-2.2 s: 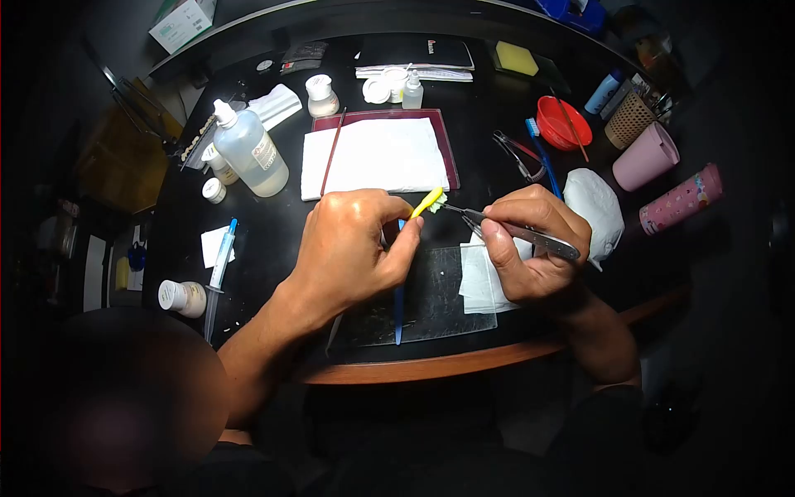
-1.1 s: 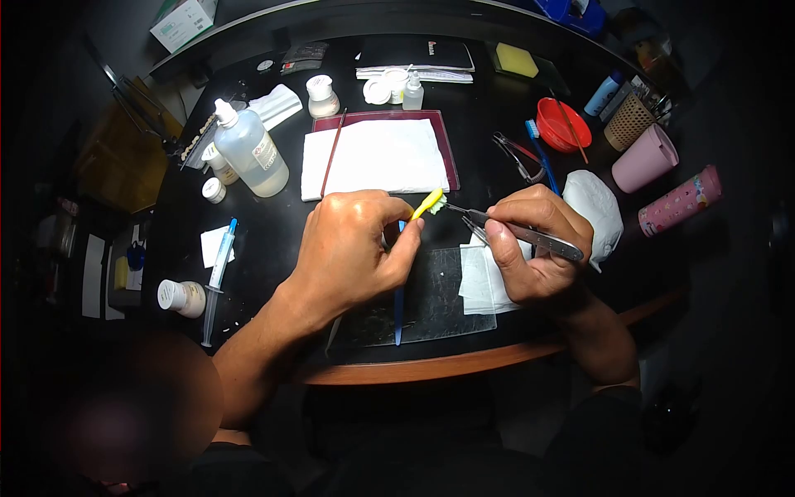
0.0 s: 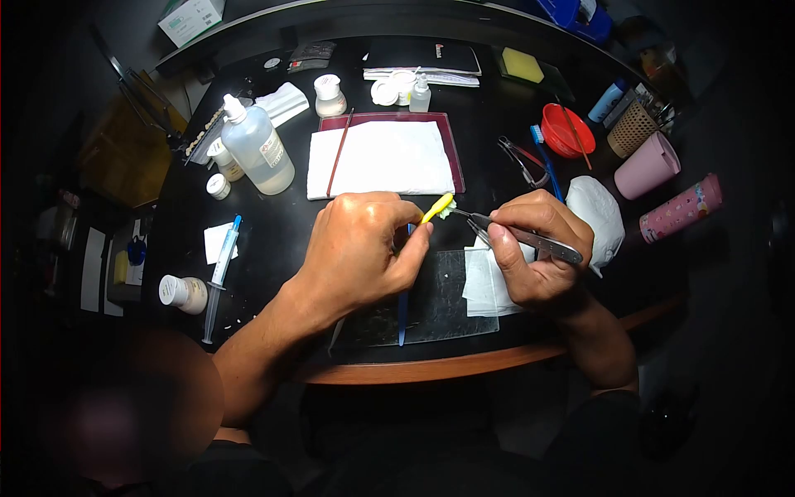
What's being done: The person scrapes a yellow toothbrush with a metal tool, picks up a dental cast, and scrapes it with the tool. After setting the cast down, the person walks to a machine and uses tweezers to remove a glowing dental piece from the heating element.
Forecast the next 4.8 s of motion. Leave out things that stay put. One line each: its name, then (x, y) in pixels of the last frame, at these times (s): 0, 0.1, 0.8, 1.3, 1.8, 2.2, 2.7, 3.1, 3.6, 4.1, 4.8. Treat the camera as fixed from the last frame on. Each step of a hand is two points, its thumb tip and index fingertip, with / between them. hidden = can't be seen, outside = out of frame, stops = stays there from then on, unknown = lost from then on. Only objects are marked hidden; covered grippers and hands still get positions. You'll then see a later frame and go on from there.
yellow toothbrush: (431, 212) (432, 213) (432, 214) (431, 213) (432, 214) (434, 215) (433, 216) (433, 215) (434, 217) (433, 214) (403, 235)
left hand: (422, 228)/(414, 223) (422, 230)/(415, 225) (420, 228)/(414, 224) (420, 228)/(414, 224) (421, 230)/(416, 225) (421, 231)/(417, 227) (421, 230)/(416, 226) (422, 231)/(416, 227) (422, 230)/(417, 226) (421, 231)/(417, 228) (425, 210)/(436, 238)
right hand: (497, 225)/(499, 218) (495, 225)/(496, 220) (508, 225)/(510, 221) (513, 236)/(512, 228) (511, 226)/(510, 220) (501, 228)/(498, 224) (513, 225)/(513, 219) (504, 226)/(503, 222) (518, 226)/(516, 218) (503, 225)/(501, 224) (502, 221)/(505, 199)

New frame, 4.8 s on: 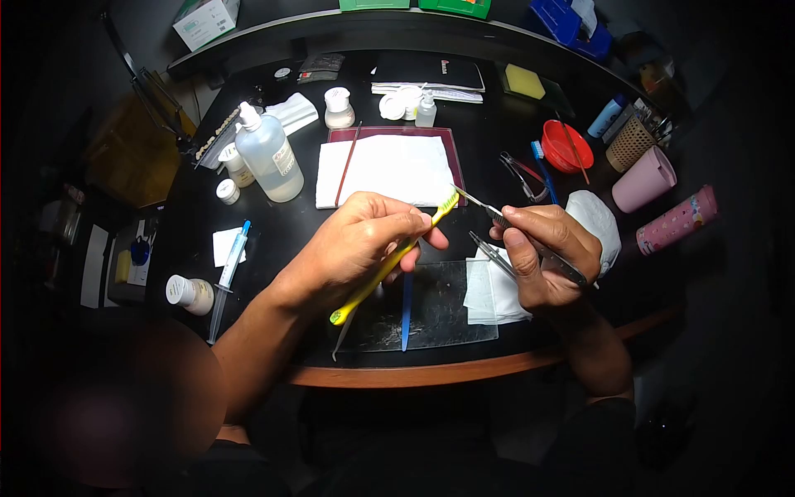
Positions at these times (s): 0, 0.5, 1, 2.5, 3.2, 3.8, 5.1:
yellow toothbrush: (410, 244) (433, 215) (438, 216) stops
flat-handled metal scalpel: (527, 236) (533, 243) (534, 245) (541, 229) (533, 252) (547, 246) (546, 238)
left hand: (431, 220)/(440, 248) (428, 215)/(429, 249) (431, 219)/(429, 255) (427, 224)/(425, 253) (429, 224)/(426, 255) (425, 226)/(422, 254) (430, 225)/(424, 249)
right hand: (503, 232)/(506, 212) (521, 236)/(513, 220) (515, 235)/(512, 222) (524, 218)/(522, 204) (511, 238)/(510, 227) (530, 238)/(529, 221) (526, 229)/(527, 212)

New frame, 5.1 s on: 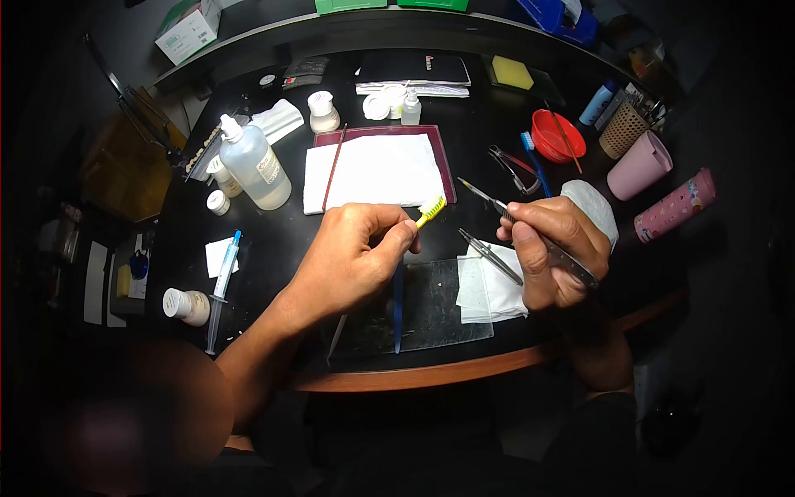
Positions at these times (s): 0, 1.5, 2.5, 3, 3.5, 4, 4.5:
flat-handled metal scalpel: (534, 234) (514, 255) (535, 233) (520, 261) (507, 257) stops
right hand: (513, 225)/(512, 208) (494, 244)/(489, 230) (518, 224)/(514, 207) (498, 250)/(493, 236) (482, 245)/(476, 231) (496, 256)/(490, 242) (492, 252)/(487, 238)

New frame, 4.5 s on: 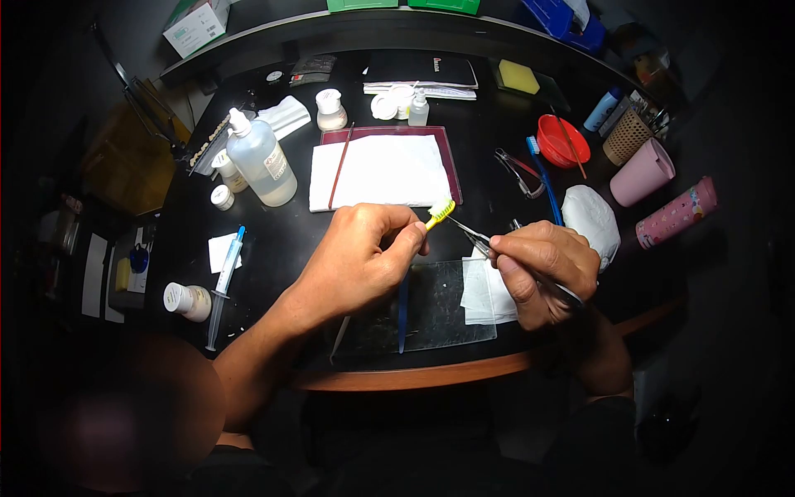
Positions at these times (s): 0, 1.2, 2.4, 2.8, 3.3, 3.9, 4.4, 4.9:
flat-handled metal scalpel: (519, 262) (521, 268) (495, 274) (511, 249) (512, 265) (521, 276) stops
left hand: (426, 227)/(417, 250) (422, 230)/(416, 250) (423, 233)/(417, 243) (418, 230)/(416, 235) (423, 237)/(418, 239) (425, 235)/(426, 225) (430, 236)/(430, 228) (432, 238)/(431, 230)
right hand: (500, 253)/(497, 239) (503, 258)/(500, 246) (471, 256)/(468, 237) (486, 235)/(490, 217) (480, 242)/(485, 226) (490, 246)/(495, 250) (492, 243)/(500, 252) (503, 252)/(506, 260)

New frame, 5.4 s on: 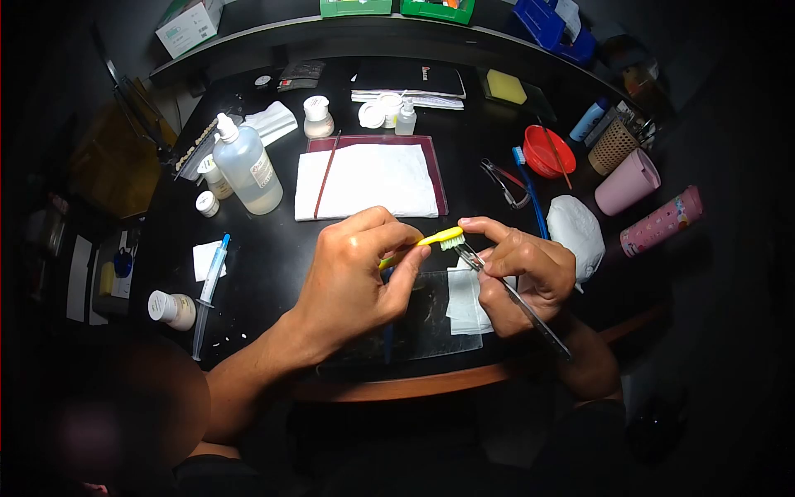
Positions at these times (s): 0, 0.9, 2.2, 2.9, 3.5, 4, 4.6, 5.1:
flat-handled metal scalpel: (517, 297) (512, 298) (510, 298) (505, 298) (506, 300) (503, 304) (500, 304) (496, 303)
right hand: (490, 268)/(494, 276) (484, 274)/(488, 276) (482, 274)/(484, 277) (479, 275)/(481, 278) (480, 277)/(482, 280) (476, 274)/(480, 278) (471, 276)/(476, 277) (470, 276)/(471, 277)

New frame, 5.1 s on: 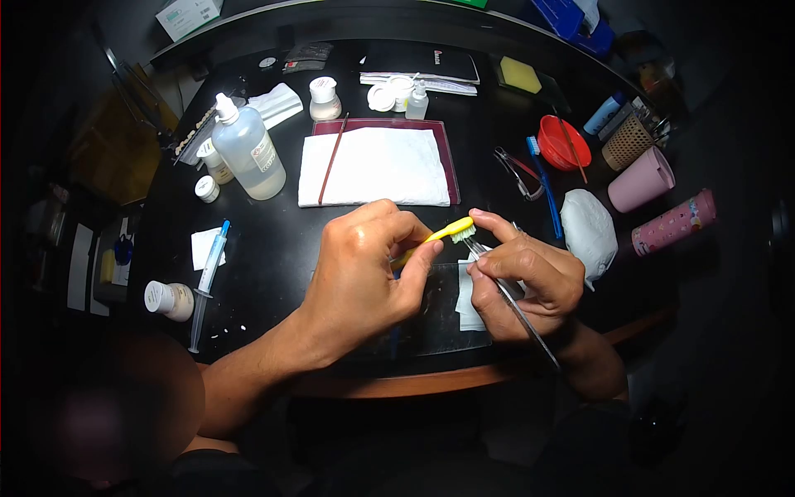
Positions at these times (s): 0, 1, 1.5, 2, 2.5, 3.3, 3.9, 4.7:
right hand: (484, 272)/(487, 273) (482, 268)/(474, 267) (482, 271)/(477, 272) (478, 272)/(480, 274) (480, 273)/(482, 274) (490, 272)/(494, 276) (490, 256)/(490, 260) (480, 268)/(480, 270)

